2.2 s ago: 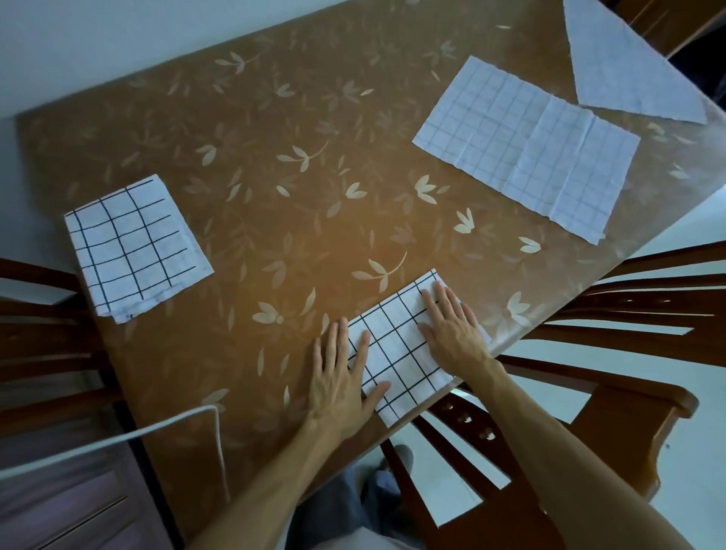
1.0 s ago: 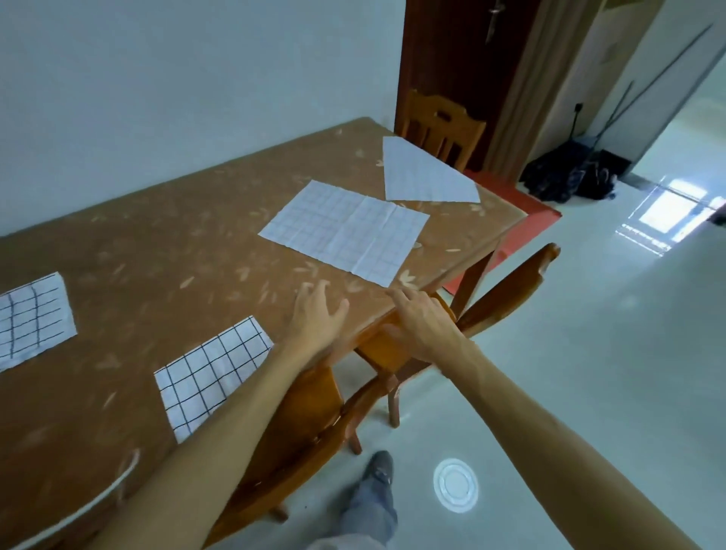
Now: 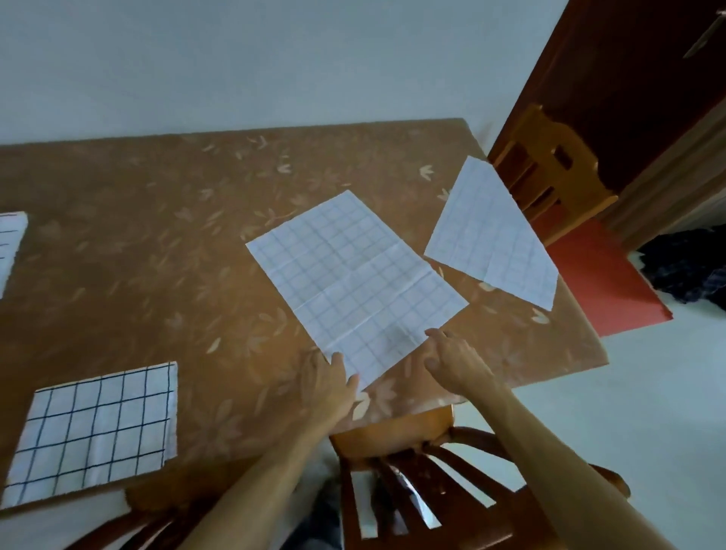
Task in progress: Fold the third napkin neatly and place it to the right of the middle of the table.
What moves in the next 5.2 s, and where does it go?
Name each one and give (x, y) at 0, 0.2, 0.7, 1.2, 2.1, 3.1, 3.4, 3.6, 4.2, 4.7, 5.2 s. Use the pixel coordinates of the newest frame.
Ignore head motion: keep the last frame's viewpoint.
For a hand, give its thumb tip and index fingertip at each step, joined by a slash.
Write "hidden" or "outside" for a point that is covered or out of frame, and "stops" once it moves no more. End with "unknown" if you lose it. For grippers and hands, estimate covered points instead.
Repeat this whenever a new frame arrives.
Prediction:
white checked napkin: (355, 284) (355, 284) (357, 286) (355, 298) (380, 352) (354, 346) (351, 348) (349, 346) (347, 349) stops
left hand: (356, 371)/(337, 358) (351, 362)/(319, 349) (351, 368)/(351, 377) (365, 376)/(348, 365) (340, 440)/(342, 432) (289, 330)/(283, 336) (285, 339)/(278, 339) (307, 326)/(287, 311) (345, 359)/(319, 333) (379, 366)/(358, 338) (386, 407)/(373, 380)
right hand: (428, 356)/(427, 330) (449, 324)/(450, 303) (442, 302)/(455, 291) (428, 317)/(429, 315) (462, 366)/(467, 327) (388, 296)/(396, 280) (385, 301)/(389, 274) (382, 306)/(379, 281) (361, 344)/(358, 314) (377, 344)/(379, 313) (399, 351)/(396, 332)

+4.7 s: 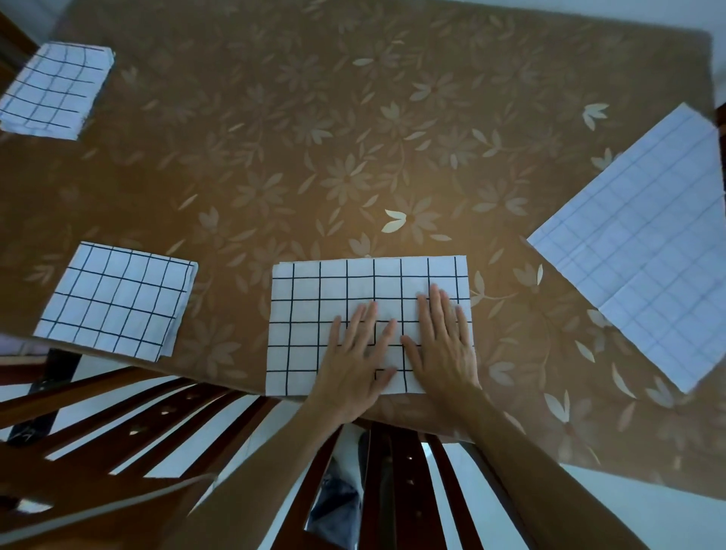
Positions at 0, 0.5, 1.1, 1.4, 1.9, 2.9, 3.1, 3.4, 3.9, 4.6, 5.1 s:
white checked napkin: (371, 324) (369, 327) (358, 325) (386, 326) (348, 377) (349, 376) (365, 382) (341, 372) (350, 337) (348, 344) (343, 325)
left hand: (397, 364)/(388, 318) (386, 410)/(385, 373) (381, 361)/(372, 354) (348, 330)/(339, 316) (290, 301)/(330, 283) (296, 337)/(289, 314) (289, 322)/(294, 326) (324, 311)/(332, 318) (300, 293)/(299, 276) (305, 303)/(282, 295) (290, 282)/(284, 291)
right hand: (408, 335)/(428, 298) (429, 358)/(438, 331) (434, 366)/(434, 353) (436, 326)/(438, 323) (383, 365)/(377, 335) (391, 338)/(386, 355) (427, 344)/(423, 349) (411, 324)/(409, 320) (411, 309)/(425, 292) (405, 326)/(414, 323) (406, 309)/(409, 313)

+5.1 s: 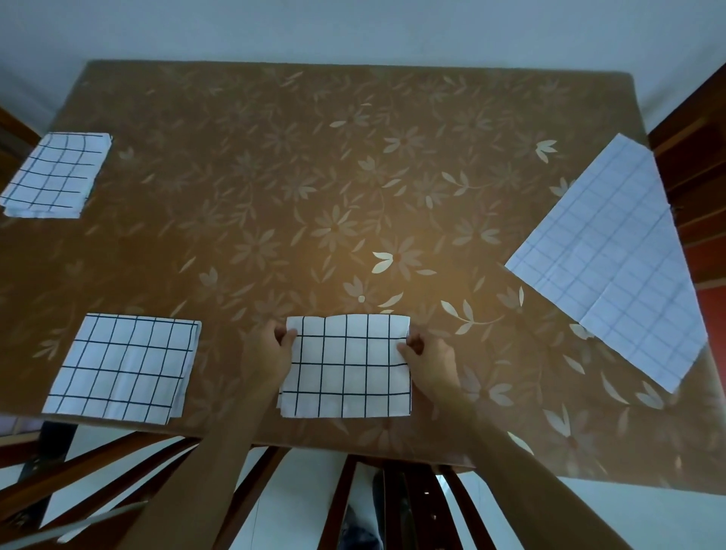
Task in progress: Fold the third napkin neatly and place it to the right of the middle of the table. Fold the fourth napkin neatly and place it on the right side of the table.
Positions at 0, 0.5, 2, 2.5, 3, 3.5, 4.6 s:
white checked napkin: (346, 365) (349, 355) (427, 368) (435, 371) stops
left hand: (291, 330)/(286, 339) (299, 322)/(282, 305) (388, 320)/(380, 303) (408, 355)/(395, 312) (430, 349)/(405, 315) (538, 478)/(501, 408) outside/(681, 342)
right hand: (403, 343)/(406, 346) (415, 337)/(422, 320) (487, 333)/(484, 316) (449, 361)/(462, 325) (497, 361)/(497, 338) (629, 494)/(630, 421) outside

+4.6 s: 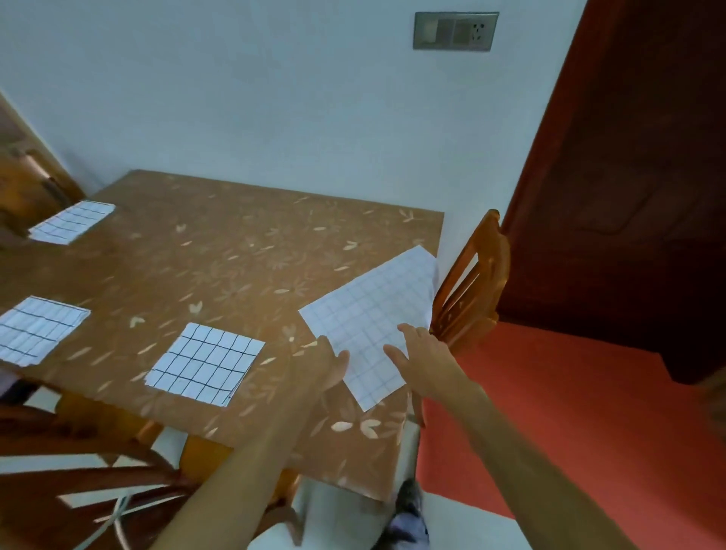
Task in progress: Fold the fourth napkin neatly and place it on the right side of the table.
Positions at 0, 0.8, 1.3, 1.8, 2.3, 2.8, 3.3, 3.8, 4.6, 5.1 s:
white checked napkin: (374, 321) (379, 319) (394, 300) (361, 290) (357, 270) (338, 253) (329, 240) (299, 198) (309, 234) (310, 271)
left hand: (345, 350)/(323, 345) (355, 355)/(344, 363) (352, 289)/(361, 284) (296, 249)/(291, 226) (273, 240)/(270, 235) (266, 235)/(265, 229) (241, 226)/(241, 214) (212, 152)/(204, 152) (234, 221)/(241, 228) (229, 238)/(224, 247)
right hand: (387, 343)/(400, 324) (397, 304)/(397, 292) (374, 277)/(339, 256) (347, 226)/(341, 217) (347, 184)/(351, 182) (346, 173)/(340, 176) (331, 152)/(326, 148) (320, 110)/(317, 107) (321, 158)/(322, 162) (303, 201)/(302, 197)

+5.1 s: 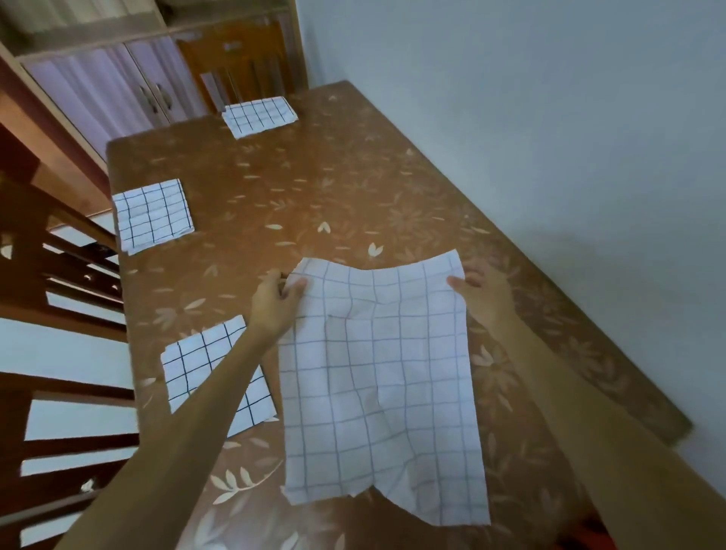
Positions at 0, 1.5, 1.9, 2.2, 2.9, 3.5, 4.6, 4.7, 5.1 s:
white checked napkin: (382, 386) (403, 435) (400, 438) (402, 434) (405, 437) (405, 438) (441, 409) (444, 409) (505, 450)
left hand: (309, 280)/(295, 288) (292, 440)/(316, 439) (324, 447)/(333, 430) (367, 432)/(353, 400) (403, 431)/(388, 387) (388, 429)/(369, 384) (434, 350)/(418, 371) (444, 336)/(432, 354) (437, 317)/(434, 328)
right hand: (450, 280)/(454, 273) (501, 414)/(485, 415) (493, 434)/(477, 416) (428, 462)/(416, 428) (434, 486)/(424, 464) (403, 394)/(410, 360) (473, 404)/(496, 365) (493, 401)/(520, 357) (544, 414)/(557, 367)

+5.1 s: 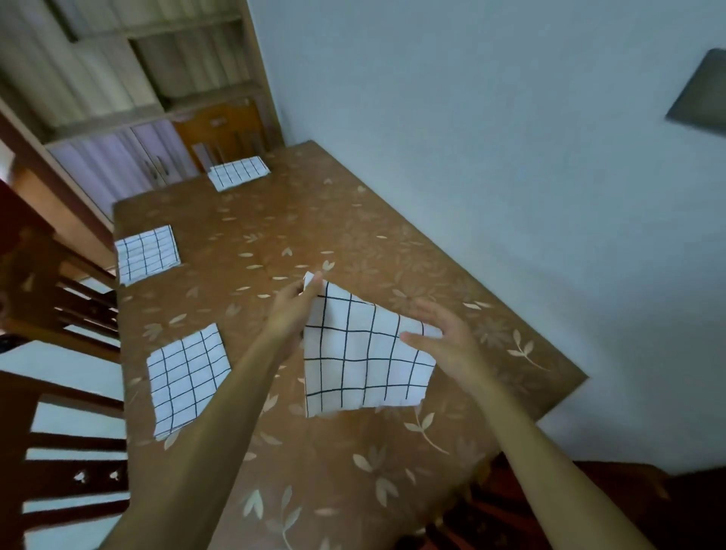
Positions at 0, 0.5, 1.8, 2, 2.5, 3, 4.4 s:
white checked napkin: (363, 352) (383, 348) (384, 410) (383, 433) (389, 438) (393, 439) (402, 447)
left hand: (322, 274)/(329, 288) (323, 294)/(326, 274) (328, 369)/(324, 373) (331, 393)/(329, 396) (333, 423)/(318, 407) (367, 451)/(353, 413) (372, 478)/(346, 450)
right hand: (399, 334)/(410, 303) (433, 326)/(432, 303) (432, 378)/(428, 344) (421, 382)/(438, 393) (423, 386)/(427, 363) (378, 449)/(378, 416) (434, 421)/(454, 402)

